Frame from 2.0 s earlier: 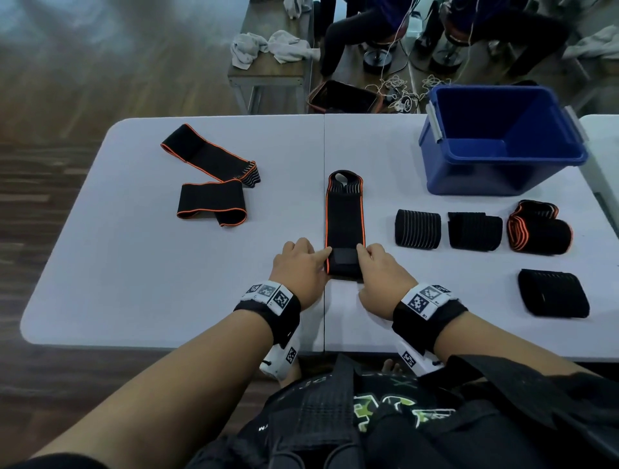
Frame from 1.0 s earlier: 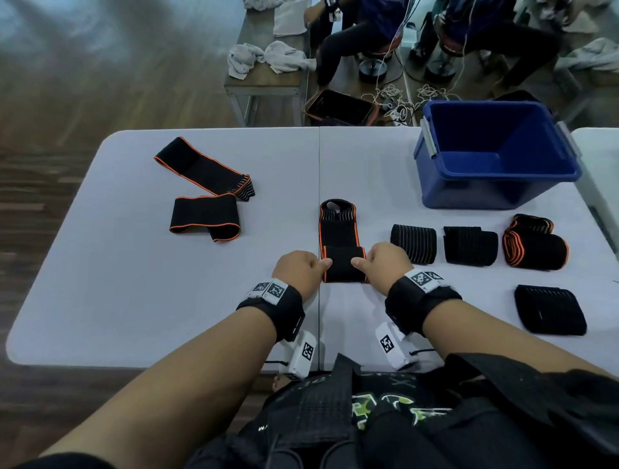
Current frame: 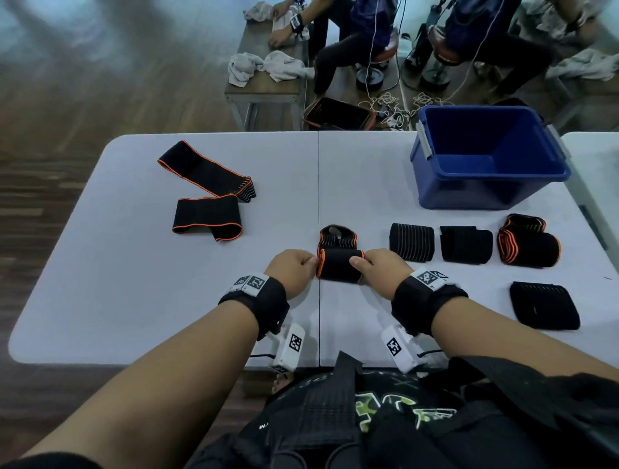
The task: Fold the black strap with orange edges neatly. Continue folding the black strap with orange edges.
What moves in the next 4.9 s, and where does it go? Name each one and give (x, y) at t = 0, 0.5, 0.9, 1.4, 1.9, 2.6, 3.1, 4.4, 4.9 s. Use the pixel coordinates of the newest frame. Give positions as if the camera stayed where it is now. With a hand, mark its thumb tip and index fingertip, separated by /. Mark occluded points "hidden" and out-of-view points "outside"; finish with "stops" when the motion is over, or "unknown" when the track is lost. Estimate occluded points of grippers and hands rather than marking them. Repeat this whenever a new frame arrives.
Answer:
black strap with orange edges: (339, 259) (335, 270) (348, 278) (433, 315) (489, 310) stops
black strap with orange edges: (208, 215) (208, 215) (208, 215) (208, 215) (208, 215) (191, 212) (235, 230) (271, 266) (281, 276)
black strap with orange edges: (206, 172) (206, 172) (206, 172) (206, 172) (206, 172) (206, 172) (206, 172) (204, 171) (227, 196)
left hand: (315, 259)/(315, 275) (315, 257)/(317, 259) (330, 268)/(326, 260) (418, 306)/(409, 302) (469, 305)/(461, 291) (252, 218)/(241, 190) (222, 220)/(226, 208) (234, 197)/(238, 191) (247, 233)/(251, 229)
right hand: (353, 258)/(363, 276) (348, 259)/(361, 283) (360, 281)/(374, 295) (451, 326)/(462, 331) (527, 331)/(530, 321) (346, 268)/(343, 266) (292, 270)/(288, 270) (308, 233)/(310, 231) (331, 238)/(338, 227)

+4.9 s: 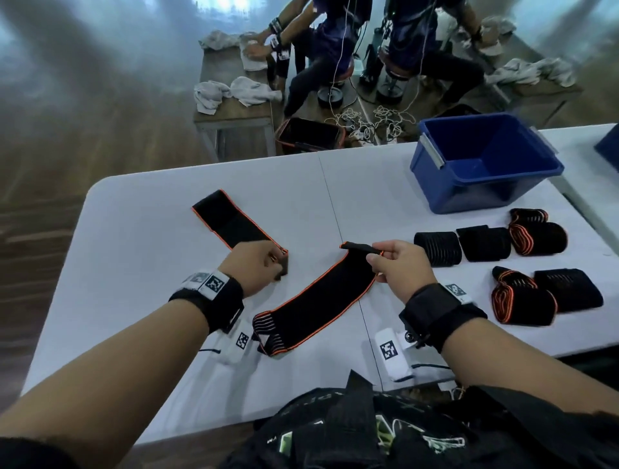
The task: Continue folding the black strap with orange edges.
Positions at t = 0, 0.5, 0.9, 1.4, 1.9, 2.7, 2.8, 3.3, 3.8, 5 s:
black strap with orange edges: (319, 304) (317, 313) (318, 317) (319, 312) (324, 235) (385, 237) (388, 234) (410, 218) (397, 208) (341, 143)
black strap with orange edges: (238, 228) (262, 256) (264, 257) (259, 265) (274, 244) (374, 269) (373, 261) hidden hidden hidden
left hand: (278, 265)/(282, 260) (238, 229)/(228, 221) (237, 234)/(235, 223) (251, 212)/(247, 215) (276, 168)/(282, 151) (360, 130)/(363, 103) (356, 125)/(358, 100) (385, 130)/(374, 120) (374, 141)/(375, 130) (318, 56)/(315, 11)
right hand: (369, 257)/(372, 246) (362, 259)/(362, 253) (369, 261)/(368, 258) (362, 248)/(359, 247) (353, 162)/(354, 168) (389, 114)/(400, 95) (403, 105)/(413, 87) (400, 179)/(405, 122) (417, 151)/(415, 127) (360, 61)/(360, 29)

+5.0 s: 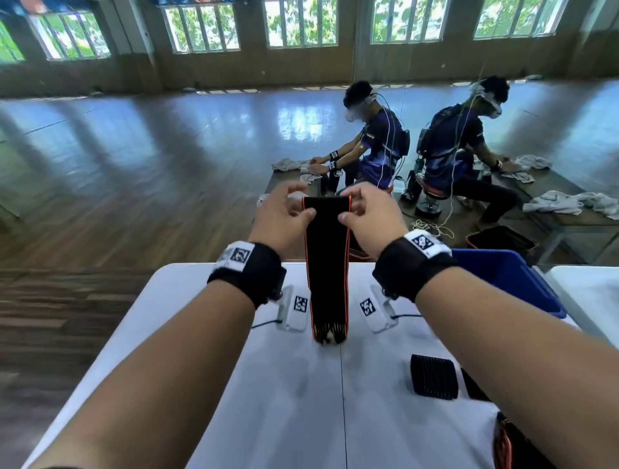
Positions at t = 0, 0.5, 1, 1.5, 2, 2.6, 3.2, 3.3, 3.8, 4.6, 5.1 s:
black strap with orange edges: (328, 269) (320, 316) (325, 361) (326, 368) (325, 364) (325, 364) (326, 366) (326, 368) (323, 363) (318, 371) (314, 370)
left hand: (312, 214)/(309, 191) (310, 362)/(317, 356) (324, 449)/(327, 424) (312, 400)/(311, 392) (303, 379)/(304, 372) (295, 385)/(306, 367) (301, 460)/(313, 424) (307, 461)/(313, 431) (314, 441)/(314, 433) (312, 422)/(298, 449) (307, 425)/(311, 415)
right hand: (341, 218)/(340, 201) (347, 364)/(341, 355) (348, 444)/(343, 427) (366, 406)/(346, 389) (361, 387)/(347, 369) (363, 384)/(345, 365) (363, 451)/(347, 411) (362, 459)/(347, 416) (343, 453)/(344, 419) (343, 425)/(354, 433) (336, 427)/(337, 417)

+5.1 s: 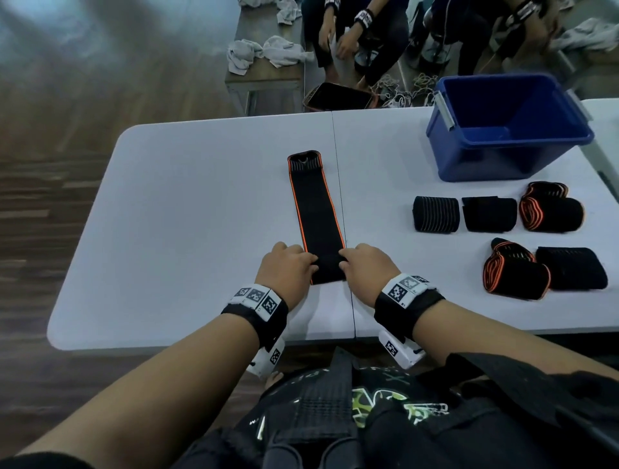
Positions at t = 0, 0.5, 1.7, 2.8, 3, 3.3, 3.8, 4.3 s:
black strap with orange edges: (316, 218) (317, 216) (318, 223) (319, 230) stops
left hand: (313, 263)/(316, 256) (312, 272)/(311, 258) (308, 258)/(306, 254) (305, 255)/(299, 272) (305, 256)/(299, 275) (306, 255)/(291, 256) (297, 267)/(304, 241) (312, 253)/(309, 247)
right hand: (341, 262)/(341, 255) (339, 270)/(340, 269) (333, 251)/(345, 244) (334, 248)/(351, 268) (334, 251)/(346, 271) (336, 254)/(342, 240) (326, 271)/(338, 244) (336, 250)/(342, 261)

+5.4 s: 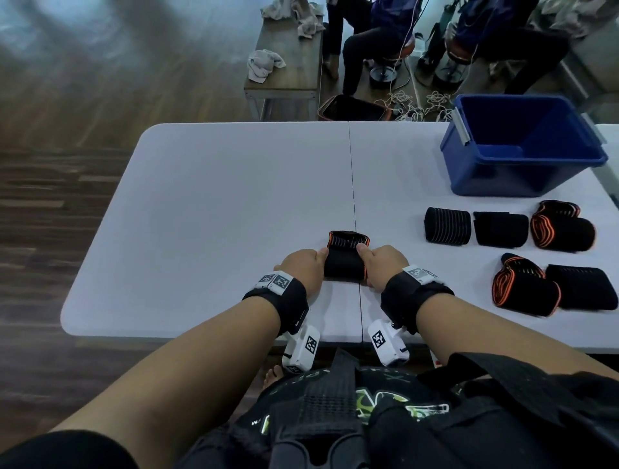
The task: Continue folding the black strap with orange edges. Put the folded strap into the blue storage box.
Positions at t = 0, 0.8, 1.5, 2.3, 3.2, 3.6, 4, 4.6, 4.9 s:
black strap with orange edges: (346, 258) (398, 273) (443, 280) (454, 271) stops
rolled black strap with orange edges: (562, 228) (562, 228) (562, 228) (562, 228) (560, 222) (552, 225) (556, 224) (602, 145) (532, 138)
left hand: (322, 246)/(317, 270) (378, 269)/(377, 264) (419, 270)/(424, 277) (454, 172)/(443, 171) (485, 135)/(468, 130) (476, 139)/(471, 132) (476, 149)/(473, 141) (486, 148)/(463, 140) (482, 149)/(461, 146)
right hand: (360, 243)/(367, 274) (412, 286)/(414, 280) (460, 294)/(463, 288) (581, 254)/(577, 244) (569, 242)/(558, 198) (560, 236)/(540, 201) (563, 238)/(541, 204) (598, 169)/(569, 127) (534, 153)/(503, 127)

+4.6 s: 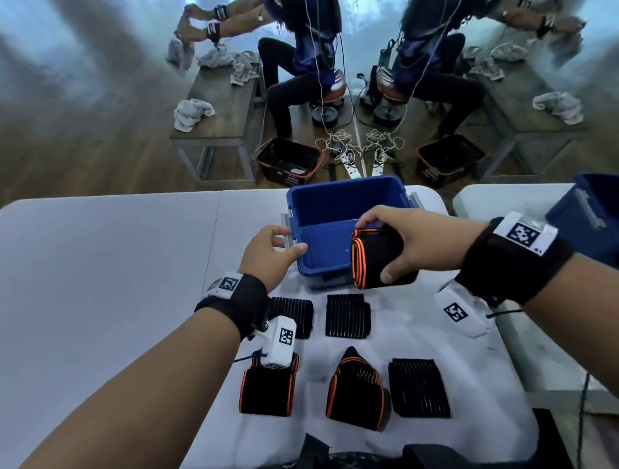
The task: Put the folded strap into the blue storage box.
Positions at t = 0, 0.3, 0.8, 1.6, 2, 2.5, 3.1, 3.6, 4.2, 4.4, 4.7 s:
black strap with orange edges: (356, 392) (356, 392) (356, 392) (356, 392) (356, 392) (352, 390) (346, 383) (343, 363) (327, 215) (329, 231) (326, 235)
rolled black strap with orange edges: (380, 257) (344, 234) (328, 250) (323, 258) stops
left hand: (306, 241)/(291, 229) (305, 241)/(292, 234) (303, 242)/(293, 238) (302, 242)/(293, 240) stops
right hand: (384, 281)/(360, 231) (349, 249)/(330, 215) (331, 266)/(322, 246) (330, 235)/(325, 217) (359, 375)/(354, 336) (351, 426)/(347, 355) (351, 403)/(343, 361) (346, 381)/(339, 353) (330, 221)/(326, 203) (327, 236)/(324, 223) (322, 234)/(316, 212)

